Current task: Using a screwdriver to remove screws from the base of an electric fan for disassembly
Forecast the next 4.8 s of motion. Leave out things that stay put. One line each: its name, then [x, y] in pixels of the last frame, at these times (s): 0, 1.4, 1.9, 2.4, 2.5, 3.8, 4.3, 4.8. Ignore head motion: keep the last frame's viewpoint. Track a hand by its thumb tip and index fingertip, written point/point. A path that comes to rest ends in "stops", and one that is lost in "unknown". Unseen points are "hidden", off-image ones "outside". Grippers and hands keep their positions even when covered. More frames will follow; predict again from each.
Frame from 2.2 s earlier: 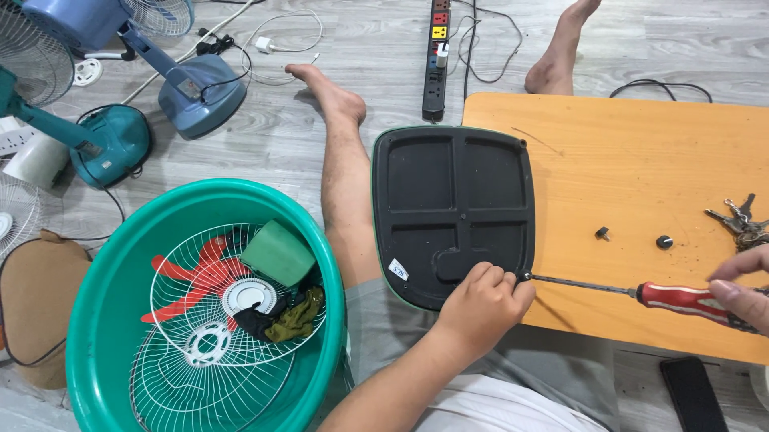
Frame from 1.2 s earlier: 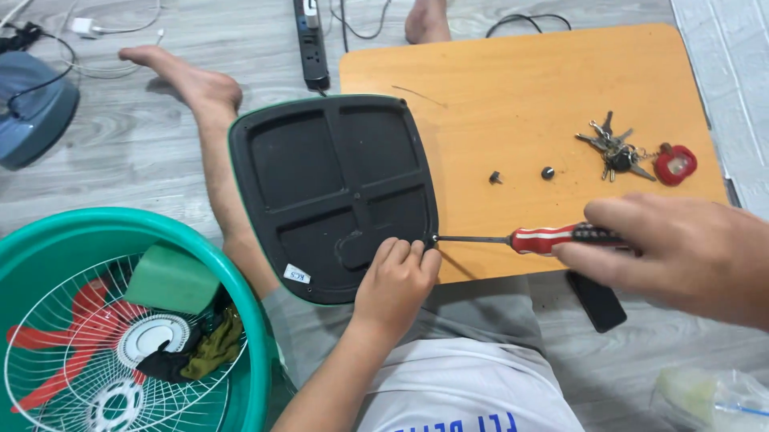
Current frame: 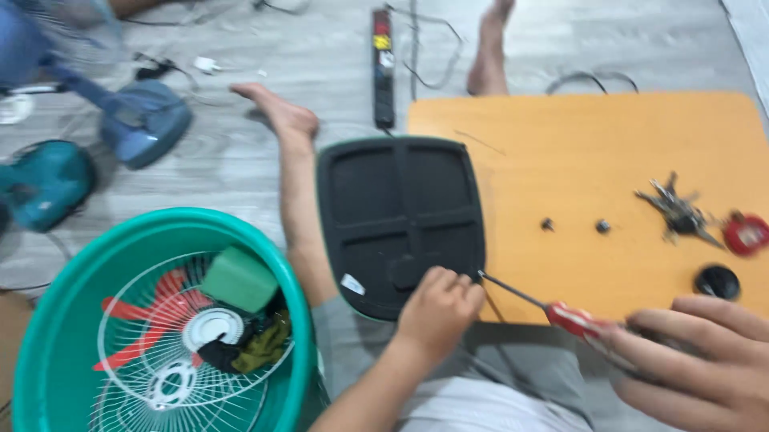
screwdriver with stars-and-stripes handle: [562, 316] [594, 282] [598, 277] [583, 297] [584, 299] [584, 306] [569, 300] [565, 277]
black and green fan base: [402, 223] [397, 224] [392, 222] stops
small silver screw: [481, 274] [504, 270] [503, 274] [511, 276] [509, 275] [511, 277] [510, 275] [511, 268]
right hand: [650, 391]/[623, 386] [669, 320]/[640, 280] [671, 324]/[657, 228] [671, 357]/[660, 349] [676, 356]/[654, 343] [684, 354]/[632, 331] [601, 371]/[651, 390] [653, 330]/[648, 341]

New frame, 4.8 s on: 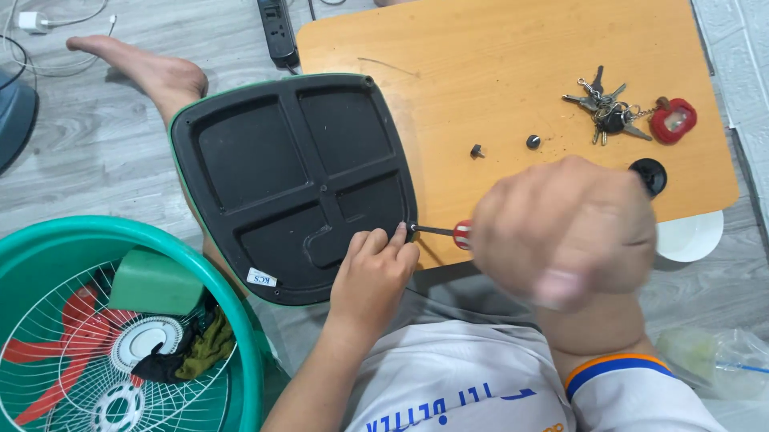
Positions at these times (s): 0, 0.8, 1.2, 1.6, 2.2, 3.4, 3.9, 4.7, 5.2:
screwdriver with stars-and-stripes handle: [463, 234] [495, 249] [504, 242] [497, 239] [510, 256] [506, 238] [527, 214] [521, 247] [519, 244]
left hand: [408, 259]/[402, 259] [408, 260]/[403, 259] [401, 261]/[403, 262] [406, 263]/[401, 264] [402, 260]/[401, 260] [408, 235]/[400, 215] [411, 235]/[404, 227] stops
right hand: [566, 279]/[560, 296] [549, 309]/[541, 247] [607, 273]/[582, 281] [554, 305]/[529, 250] [608, 327]/[556, 334] [586, 290]/[556, 268] [579, 202]/[585, 130] [587, 302]/[585, 293] [572, 339]/[566, 239]

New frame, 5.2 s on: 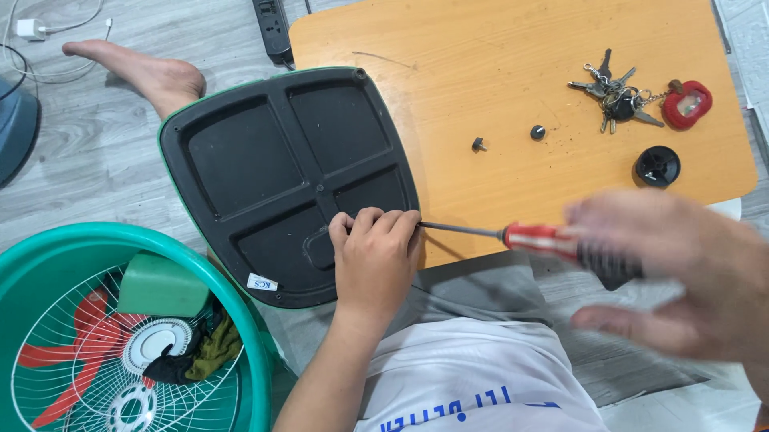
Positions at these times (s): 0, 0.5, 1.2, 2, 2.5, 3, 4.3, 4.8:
screwdriver with stars-and-stripes handle: [529, 238] [534, 243] [603, 273] [536, 200] [513, 161] stops
small black rubber foot: hidden hidden hidden [405, 239] [425, 308] [404, 325] [429, 338] [431, 328]
left hand: [420, 227]/[414, 215] [419, 228]/[414, 214] [413, 233]/[415, 228] [402, 251]/[397, 227] [422, 326]/[419, 299] [412, 344]/[397, 311] [435, 352]/[425, 340] [425, 336]/[427, 325]
right hand: [583, 335]/[578, 232] [577, 298]/[589, 254] [689, 320]/[729, 302] [587, 206]/[606, 201] [457, 263]/[456, 245] [447, 246]/[453, 241] [429, 358]/[436, 332] [434, 346]/[435, 322]

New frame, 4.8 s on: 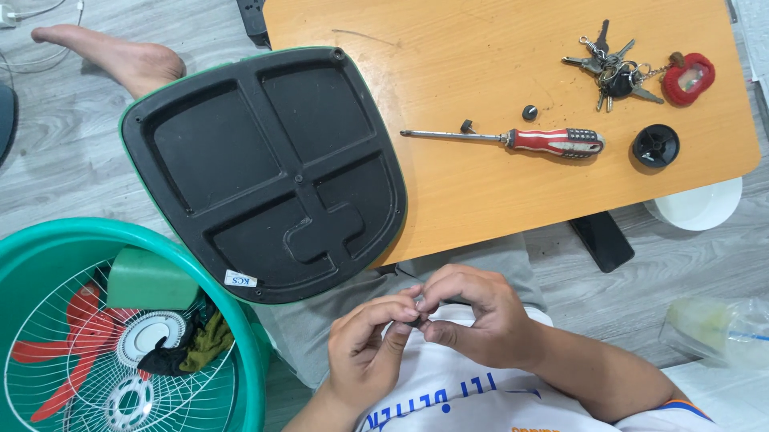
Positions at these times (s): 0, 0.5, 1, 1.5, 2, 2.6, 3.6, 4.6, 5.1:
screwdriver with stars-and-stripes handle: [506, 139] [506, 139] [506, 139] [506, 139] [506, 139] [540, 148] outside outside outside
black and green fan base: [266, 175] [266, 175] [266, 175] [266, 175] [266, 175] [266, 175] [272, 201] stops
small black rubber foot: [418, 319] [414, 334] [532, 164] [547, 91] [540, 96] stops
left hand: [414, 326]/[415, 315] [411, 339]/[416, 326] [416, 342]/[423, 307] [401, 326]/[407, 304] [403, 323]/[409, 302] [382, 337]/[393, 310] [325, 94]/[325, 76] [320, 95]/[329, 79] [319, 97]/[329, 82]
right hand: [422, 337]/[423, 312] [426, 327]/[423, 320] [541, 169]/[547, 161] [555, 87]/[555, 84] [555, 107]/[572, 70] [579, 178]/[610, 153] outside outside [497, 18]/outside

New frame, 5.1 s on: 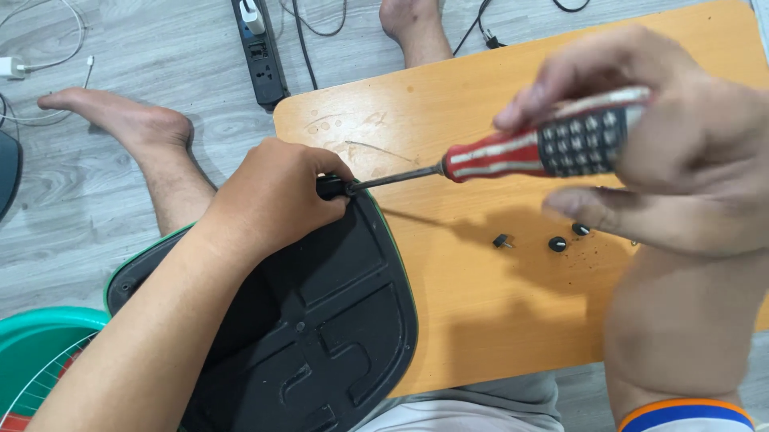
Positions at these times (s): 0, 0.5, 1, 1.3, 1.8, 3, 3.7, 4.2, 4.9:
screwdriver with stars-and-stripes handle: [490, 158] [471, 207] [483, 186] [482, 193] [504, 175] [499, 188] [482, 198] [505, 193] [492, 155]
left hand: [330, 203]/[343, 182] [328, 198]/[340, 169] [330, 210]/[340, 183] [331, 211]/[343, 182] [337, 218]/[349, 190] stops
right hand: [562, 210]/[660, 183] [518, 295]/[516, 309] [530, 274]/[531, 275] [543, 231]/[539, 218] [646, 110]/outside [659, 147]/[593, 91] [595, 297]/[647, 252] [593, 172]/[641, 91] [538, 99]/outside

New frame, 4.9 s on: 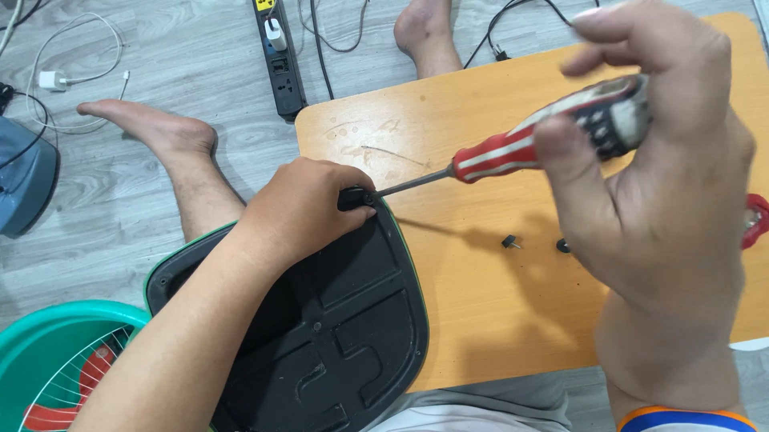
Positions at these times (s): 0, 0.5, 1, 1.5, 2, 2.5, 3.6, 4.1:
screwdriver with stars-and-stripes handle: [499, 156] [490, 218] [506, 165] [487, 193] [507, 164] [506, 159] [511, 187] [485, 174]
right hand: [539, 105]/[598, 18] [588, 269]/[563, 316] [573, 134]/[583, 95] [621, 246]/[597, 278] [584, 92]/[641, 23] [578, 169]/[592, 101] [600, 128]/[627, 107] [576, 188]/[590, 237]

